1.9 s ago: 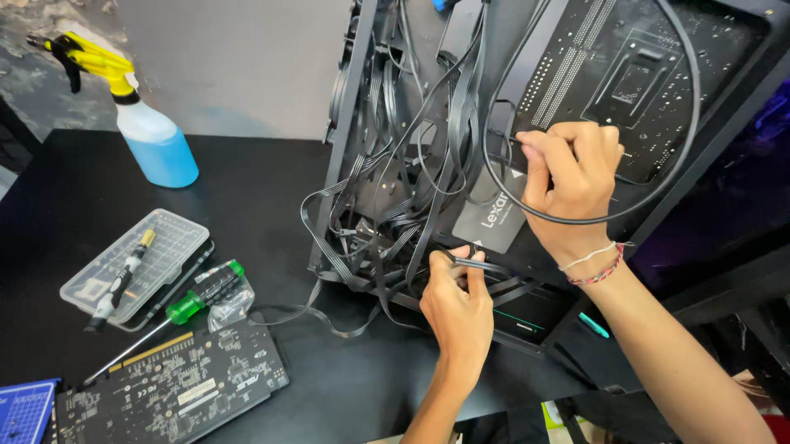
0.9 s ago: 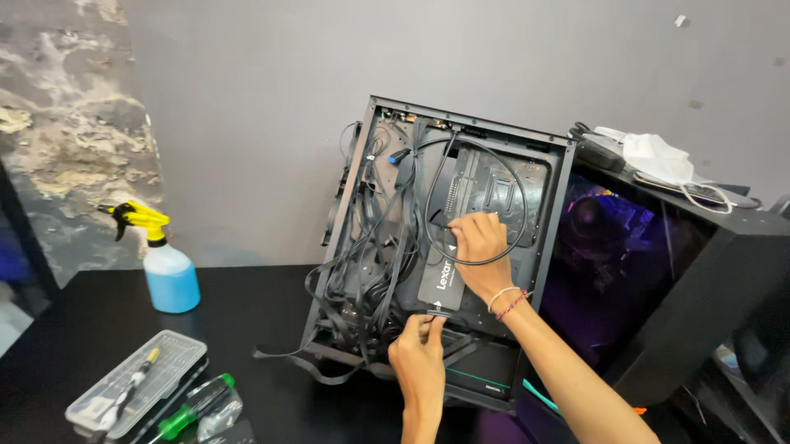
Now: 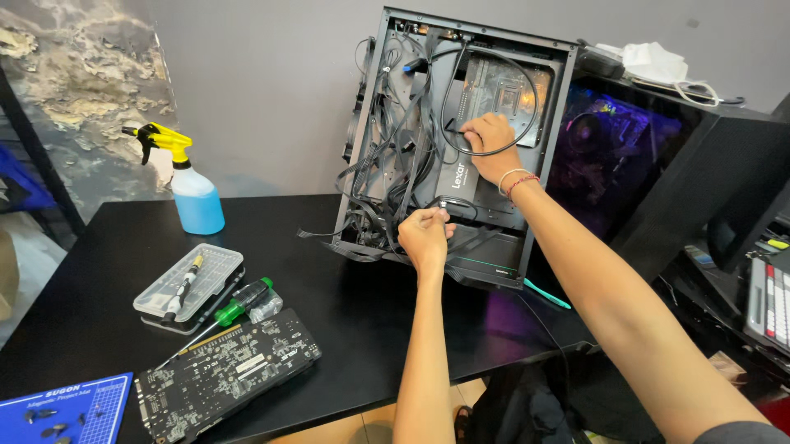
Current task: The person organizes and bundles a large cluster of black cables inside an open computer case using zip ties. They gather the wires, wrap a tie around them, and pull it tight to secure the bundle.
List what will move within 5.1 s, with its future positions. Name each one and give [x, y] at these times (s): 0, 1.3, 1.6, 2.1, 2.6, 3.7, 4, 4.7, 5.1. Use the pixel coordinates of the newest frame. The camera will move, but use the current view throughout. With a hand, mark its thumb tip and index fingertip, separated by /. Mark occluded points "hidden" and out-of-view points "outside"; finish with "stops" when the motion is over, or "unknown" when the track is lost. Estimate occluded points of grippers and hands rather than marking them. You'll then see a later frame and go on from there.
open black computer case: [454, 148] [450, 152] [449, 150] [449, 154] [445, 164] [436, 182] [439, 178] [444, 167] [448, 164]

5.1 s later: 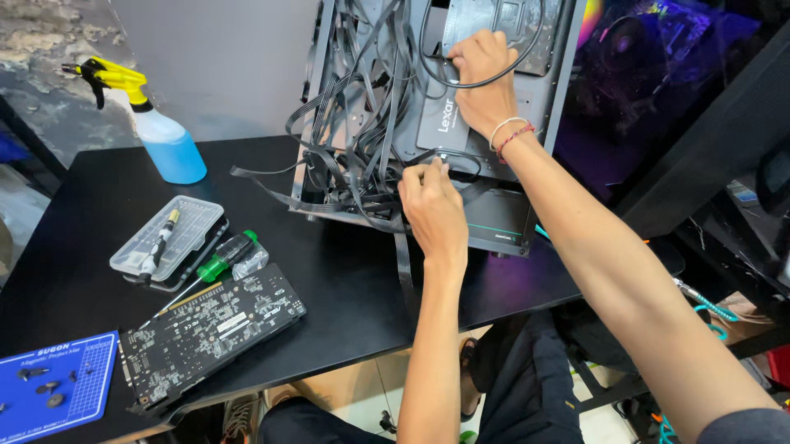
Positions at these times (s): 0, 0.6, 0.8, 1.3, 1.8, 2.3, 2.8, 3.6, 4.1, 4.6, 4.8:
open black computer case: [434, 99] [435, 87] [436, 82] [433, 87] [433, 89] [433, 89] [435, 85] [438, 90] [444, 91] stops
bundle of flat black cables: [437, 160] [435, 161] [434, 162] [434, 168] [436, 172] [434, 185] [434, 177] [433, 191] [436, 190] [435, 199] [435, 200]
left hand: [442, 169]/[438, 159] [444, 164]/[440, 164] [442, 165]/[440, 166] [440, 169]/[437, 170] [440, 170]/[439, 177] [435, 187]/[434, 188] [436, 177]/[437, 184] [437, 190]/[432, 192] [436, 185]/[434, 192] [437, 200]/[431, 198] [435, 195]/[431, 196]
right hand: [464, 57]/[451, 62] [457, 53]/[451, 57] [456, 55]/[450, 59] [441, 99]/[447, 57] [443, 102]/[444, 63] [445, 104]/[445, 64] [445, 106]/[444, 66] [442, 111]/[442, 69] [440, 115]/[443, 69] stops

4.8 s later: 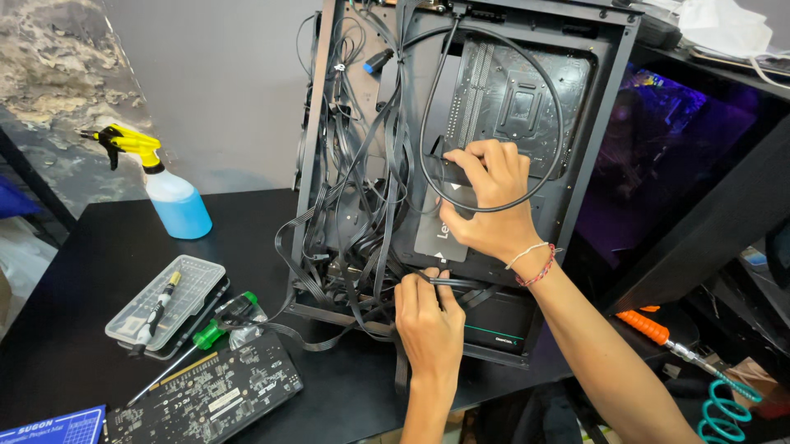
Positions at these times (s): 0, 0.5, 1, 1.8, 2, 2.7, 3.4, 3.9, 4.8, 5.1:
open black computer case: [451, 173] [453, 169] [450, 173] [455, 156] [458, 154] [451, 165] [472, 170] stops
bundle of flat black cables: [439, 280] [438, 276] [435, 284] [437, 266] [439, 264] [426, 284] [439, 297] [455, 313] [458, 310] [454, 320]
left hand: [440, 275]/[435, 275] [431, 280]/[436, 280] [432, 274]/[430, 278] [434, 257]/[428, 255] [434, 255]/[429, 256] [419, 282]/[422, 273] [439, 288]/[438, 290] [434, 310]/[425, 297] [458, 315]/[429, 303] [440, 317]/[426, 305]
right hand: [444, 202]/[447, 161] [441, 206]/[442, 163] [435, 202]/[439, 166] [435, 174]/[443, 148] [438, 174]/[444, 147] [437, 195]/[440, 167] [450, 226]/[453, 214] [469, 312]/[468, 308] [475, 315]/[484, 302] [475, 323]/[477, 318]

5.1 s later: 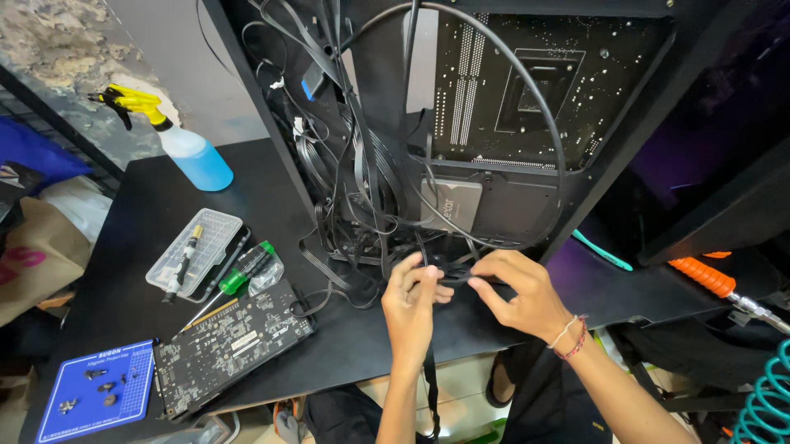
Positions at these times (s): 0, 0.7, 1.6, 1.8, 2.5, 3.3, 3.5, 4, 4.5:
left hand: [436, 271]/[425, 256] [448, 275]/[424, 248] [446, 261]/[413, 236] [448, 262]/[414, 247] [450, 257]/[426, 231] [454, 277]/[426, 252] [452, 276]/[431, 258] [421, 263]/[412, 255] [421, 257]/[422, 251]
right hand: [473, 278]/[476, 272] [473, 270]/[471, 261] [468, 257]/[467, 250] [467, 258]/[467, 249] [464, 256]/[470, 255] [473, 265]/[473, 256] [472, 264]/[472, 254] stops

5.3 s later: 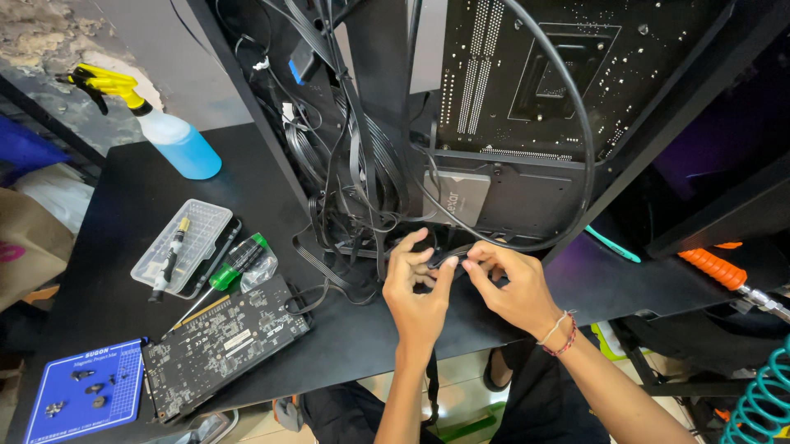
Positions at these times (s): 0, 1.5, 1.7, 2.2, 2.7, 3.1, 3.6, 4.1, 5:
bundle of flat black cables: [447, 258] [441, 267] [439, 267] [432, 262] stops
thin black zip tie: hidden hidden hidden [438, 260] [435, 243] [437, 255] [437, 249] [441, 244] [440, 242]
left hand: [449, 258]/[432, 255] [416, 261]/[391, 232] [414, 251]/[394, 227] [406, 230]/[404, 234] [404, 244]/[404, 238] [414, 238]/[399, 222] [407, 230]/[408, 224] stops
right hand: [470, 263]/[471, 253] [449, 278]/[458, 267] [438, 281]/[459, 270] [442, 277]/[455, 274] [450, 267]/[451, 258] [450, 276]/[447, 270] [449, 273]/[446, 263] [456, 266]/[452, 256] [457, 266]/[451, 258]

